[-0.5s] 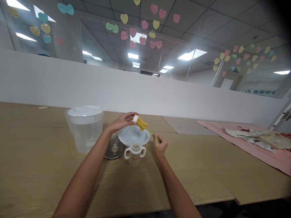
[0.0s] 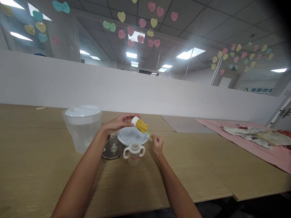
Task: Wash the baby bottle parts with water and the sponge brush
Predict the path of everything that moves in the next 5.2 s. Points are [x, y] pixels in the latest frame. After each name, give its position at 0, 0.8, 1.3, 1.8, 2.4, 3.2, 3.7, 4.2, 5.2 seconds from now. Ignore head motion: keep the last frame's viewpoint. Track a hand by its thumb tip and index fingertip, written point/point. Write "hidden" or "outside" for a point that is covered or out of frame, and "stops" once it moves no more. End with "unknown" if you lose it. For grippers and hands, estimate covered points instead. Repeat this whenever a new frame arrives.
white bottle collar ring: [135, 121] [135, 124] [135, 124] [134, 120] [128, 117] [132, 121] [137, 124] stops
left hand: [135, 126]/[140, 116] [134, 128]/[139, 120] [133, 127]/[140, 119] [134, 123]/[137, 115] [131, 121]/[132, 113] [132, 125]/[136, 111] [137, 129]/[139, 121] [137, 129]/[139, 121] [136, 131]/[141, 122]

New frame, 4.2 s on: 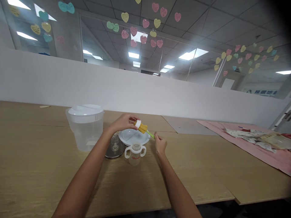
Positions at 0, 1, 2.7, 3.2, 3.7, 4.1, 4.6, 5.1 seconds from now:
yellow sponge brush with green handle: [146, 131] [148, 133] [149, 130] [150, 129] [158, 126] [151, 129] [148, 131] [144, 134]
white bottle collar ring: [138, 124] [139, 126] [114, 147] stops
clear baby bottle with white handles: [135, 153] [135, 153] [135, 153] [136, 154] [137, 123] [135, 123] [133, 125] [136, 131]
left hand: [138, 129]/[140, 121] [138, 131]/[143, 122] [124, 137]/[119, 137] [139, 158]/[143, 146] [139, 129]/[141, 117] [137, 127]/[139, 117] [134, 129]/[137, 119] [134, 136]/[140, 128]
right hand: [156, 133]/[159, 142] [156, 136]/[159, 142] [159, 135]/[158, 142] [160, 135]/[159, 142] [162, 134]/[160, 140] [160, 133]/[160, 141] [162, 134]/[160, 141] [157, 135]/[155, 142]

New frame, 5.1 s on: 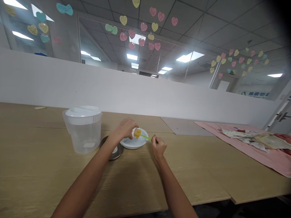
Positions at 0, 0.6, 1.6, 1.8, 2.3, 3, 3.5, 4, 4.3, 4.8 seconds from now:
yellow sponge brush with green handle: [142, 136] [155, 133] [154, 157] [147, 155] [134, 160] [122, 171] [119, 183] [123, 177] [128, 164] [136, 163]
clear baby bottle with white handles: [134, 133] [128, 127] [111, 134] [113, 137] [115, 139] stops
left hand: [132, 137]/[138, 129] [126, 128]/[131, 121] [115, 133]/[111, 128] [115, 136]/[111, 130] [117, 139]/[114, 132] [118, 139]/[114, 133] [118, 140]/[114, 132] [119, 141]/[116, 134] stops
right hand: [155, 136]/[153, 144] [164, 138]/[161, 143] [167, 159]/[165, 162] [160, 159]/[157, 159] [140, 170]/[136, 169] [137, 187]/[132, 179] [137, 196]/[131, 189] [137, 194]/[131, 186] [134, 179]/[131, 174] [143, 177]/[140, 172]

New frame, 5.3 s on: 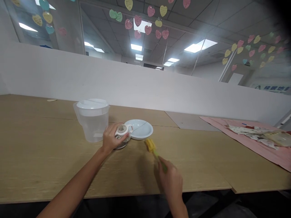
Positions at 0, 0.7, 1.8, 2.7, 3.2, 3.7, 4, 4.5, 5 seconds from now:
yellow sponge brush with green handle: [154, 152] [163, 147] [164, 139] [163, 149] [163, 160] [167, 148] [170, 141] [150, 122] [157, 123]
clear baby bottle with white handles: [122, 132] [124, 133] [124, 134] [125, 134] [125, 134] [126, 135] [131, 140] [137, 145] [137, 144]
left hand: [127, 133]/[124, 126] [128, 134]/[124, 127] [129, 135]/[125, 127] [129, 135]/[125, 128] [129, 136]/[125, 128] [131, 137]/[127, 129] [135, 142]/[132, 133] [141, 147]/[138, 134] [129, 134]/[129, 129]
right hand: [163, 162]/[161, 158] [175, 149]/[171, 146] [174, 140]/[170, 138] [174, 151]/[169, 148] [175, 158]/[169, 157] unknown

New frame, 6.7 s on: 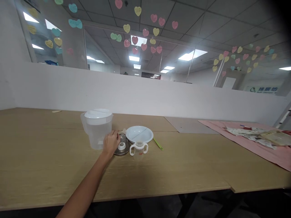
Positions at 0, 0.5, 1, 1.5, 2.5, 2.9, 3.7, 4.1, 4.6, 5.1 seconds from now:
clear nipple with straw: [123, 131] [123, 131] [129, 125] [133, 133] stops
thin wire straw brush: [140, 134] [140, 134] [140, 134] [140, 127] [139, 115] [139, 115] [136, 127] [138, 122] [136, 122] [135, 124]
left hand: [118, 135]/[119, 132] [118, 135]/[120, 132] [125, 128]/[128, 128] [133, 133]/[134, 134] [134, 135]/[135, 134] [134, 135]/[136, 135] stops

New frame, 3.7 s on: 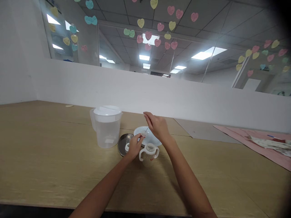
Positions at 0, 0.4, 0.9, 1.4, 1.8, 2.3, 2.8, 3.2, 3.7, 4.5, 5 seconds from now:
clear nipple with straw: [144, 134] [144, 135] [142, 136] [143, 135] [144, 135] [143, 132] [145, 133] [145, 134] [146, 137] [152, 125] hidden
thin wire straw brush: [148, 128] [148, 122] [146, 122] [146, 124] [146, 126] [145, 127] [145, 128] [149, 124] [159, 127] hidden hidden
left hand: [144, 137]/[145, 138] [143, 137]/[146, 137] [144, 136]/[147, 137] [145, 136]/[147, 137] [146, 137]/[148, 138] [146, 135]/[147, 134] [145, 136]/[147, 139] [144, 136]/[147, 138] [147, 138]/[147, 137] [143, 135]/[143, 134] [157, 155]/[158, 148]
right hand: [146, 117]/[144, 113] [145, 123]/[142, 117] [143, 130]/[140, 126] [147, 116]/[146, 111] [148, 119]/[145, 120] [145, 130]/[144, 131] [145, 122]/[143, 125] [153, 114]/[150, 115] [167, 120]/[166, 121] [150, 128]/[149, 130] [153, 135]/[152, 136]

